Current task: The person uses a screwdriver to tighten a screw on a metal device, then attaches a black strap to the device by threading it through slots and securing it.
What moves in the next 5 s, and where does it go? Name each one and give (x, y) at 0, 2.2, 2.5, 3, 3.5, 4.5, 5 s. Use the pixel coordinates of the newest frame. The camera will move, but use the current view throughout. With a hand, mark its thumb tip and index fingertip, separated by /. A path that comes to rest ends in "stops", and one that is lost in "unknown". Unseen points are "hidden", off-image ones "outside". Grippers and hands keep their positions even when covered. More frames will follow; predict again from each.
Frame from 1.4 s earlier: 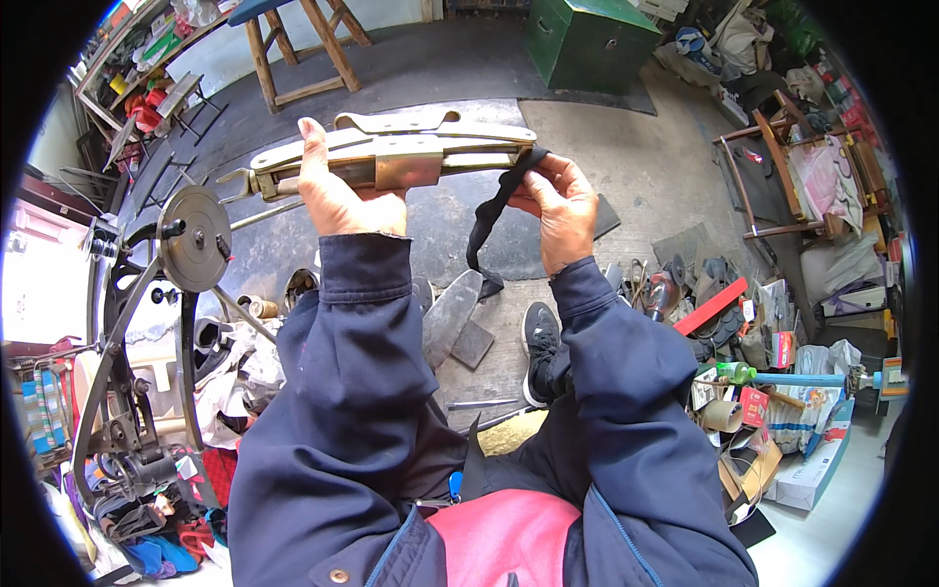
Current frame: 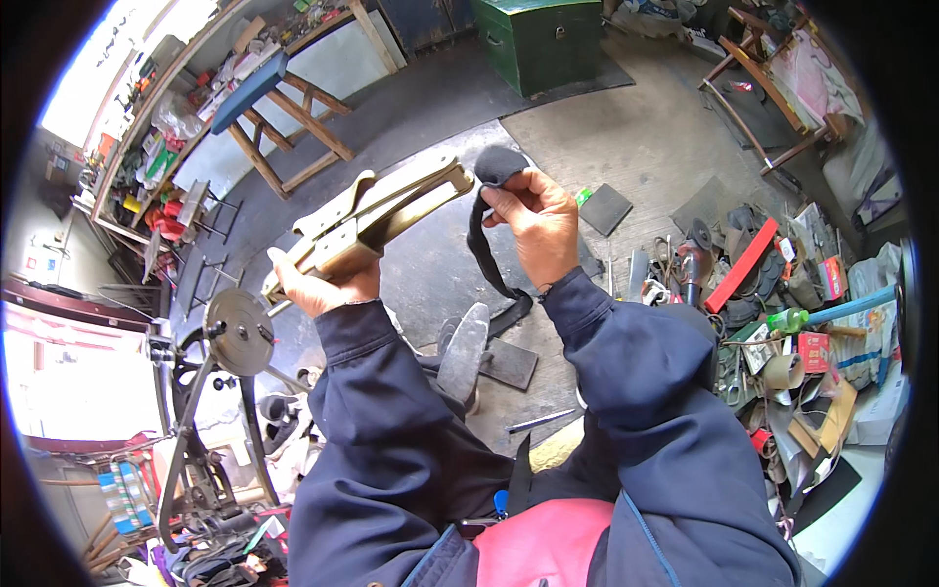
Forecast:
metal scissor jack: (367, 223) (368, 240) (374, 246) (373, 240) (367, 249) (380, 235) (388, 232)
black fabric strap: (483, 205) (473, 204) (481, 210) (487, 212) (491, 216) (504, 198) (513, 192)
left hand: (268, 247)/(305, 216) (293, 247)/(321, 206) (300, 245)/(329, 206) (301, 239)/(333, 202) (297, 246)/(327, 209) (309, 245)/(338, 204) (313, 245)/(342, 206)
right hand: (486, 187)/(491, 180) (486, 225)/(462, 204) (497, 211)/(471, 210) (499, 195)/(479, 202) (492, 219)/(475, 214) (503, 199)/(477, 170) (519, 190)/(493, 166)

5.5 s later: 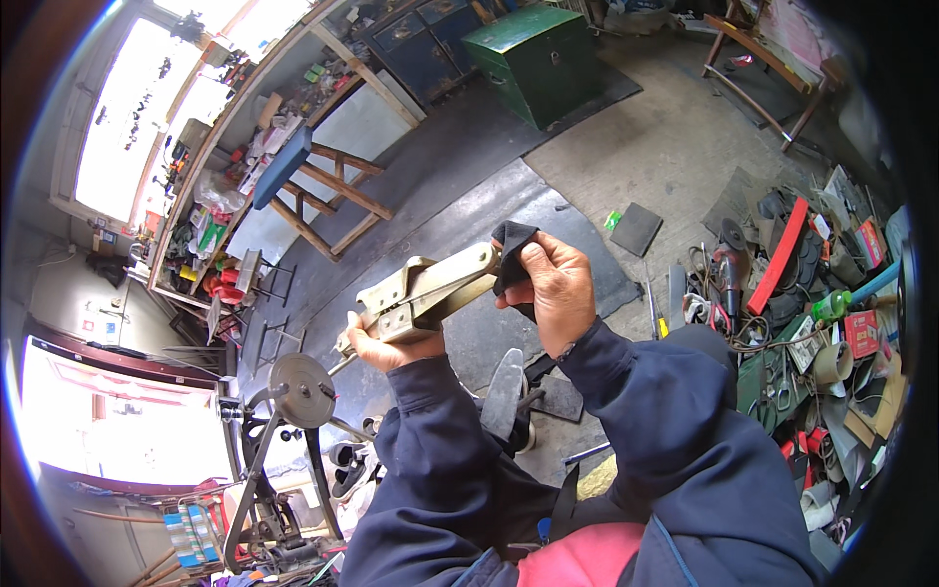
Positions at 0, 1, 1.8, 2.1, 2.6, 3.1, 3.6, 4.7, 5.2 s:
metal scissor jack: (420, 296) (415, 297) (415, 300) (417, 300) (423, 299) (408, 303) (414, 307) (386, 323) (350, 336)
black fabric strap: (512, 258) (493, 273) (511, 274) (514, 275) (516, 265) (495, 288) (510, 285) (530, 276) (499, 352)
left hand: (350, 316)/(369, 283) (346, 316)/(363, 285) (344, 319)/(360, 289) (346, 318)/(361, 286) (349, 314)/(366, 285) (339, 321)/(353, 290) (334, 318)/(349, 295) (308, 336)/(326, 302) (263, 379)/(287, 306)
right hand: (522, 239)/(498, 239) (503, 260)/(499, 244) (519, 262)/(527, 262) (518, 267)/(529, 261) (525, 240)/(534, 249) (510, 271)/(522, 272) (506, 278)/(527, 272) (533, 252)/(543, 253) (496, 339)/(489, 339)

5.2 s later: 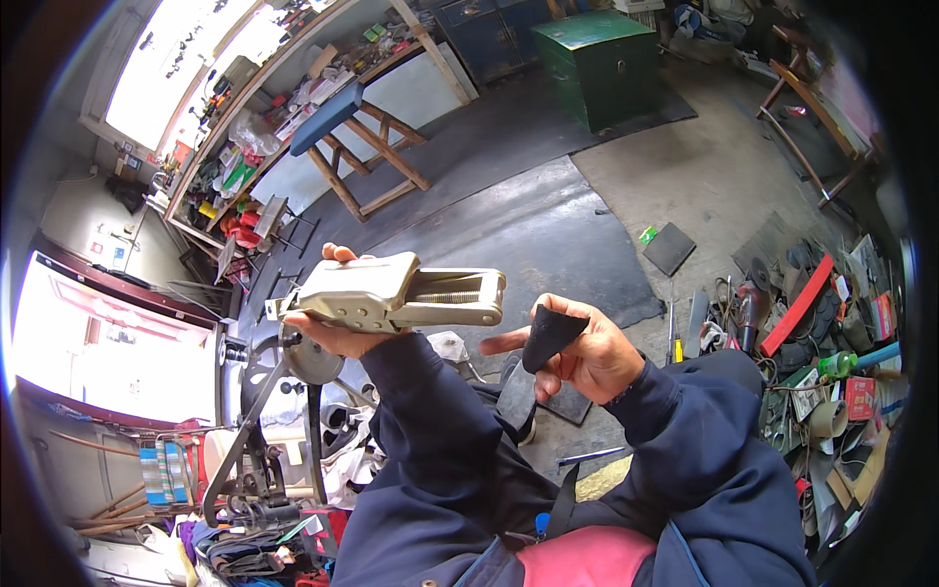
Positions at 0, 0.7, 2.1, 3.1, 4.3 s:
metal scissor jack: (384, 295) (377, 318) (471, 301) (422, 313) (468, 366)
black fabric strap: (549, 336) (528, 350) (561, 330) (540, 334) (600, 344)
left hand: (284, 324)/(322, 252) (271, 352)/(293, 282) (379, 292)/(417, 272) (340, 324)/(364, 283) (419, 332)/(435, 334)
right hand: (548, 322)/(540, 322) (518, 350)/(531, 337) (571, 308)/(589, 296) (539, 333)/(536, 323) (603, 333)/(586, 332)

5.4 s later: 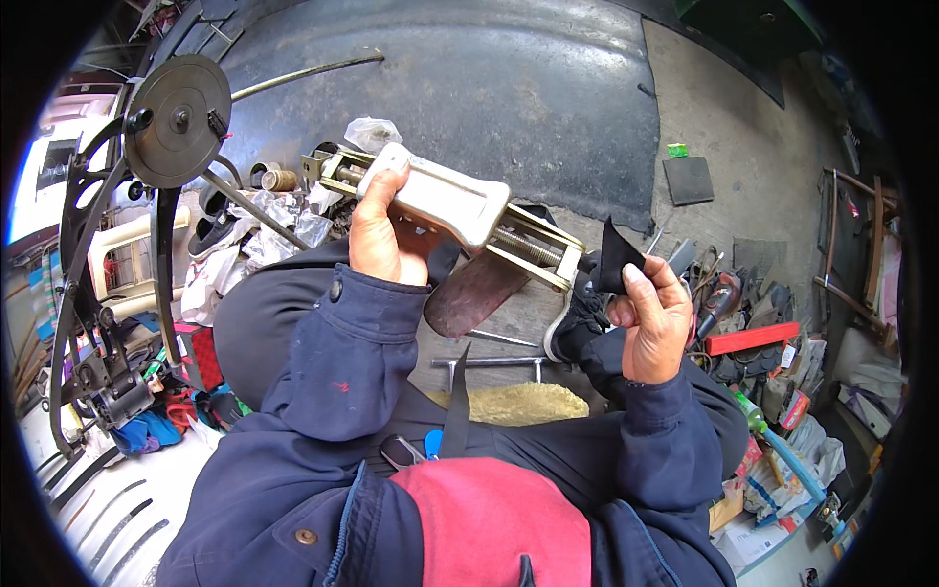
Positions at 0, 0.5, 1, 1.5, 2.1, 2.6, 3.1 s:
left hand: (396, 167)/(403, 158) (399, 164)/(410, 156) (405, 164)/(415, 150) (414, 163)/(419, 145) (396, 162)/(424, 142) (387, 146)/(433, 143) (412, 149)/(421, 143)

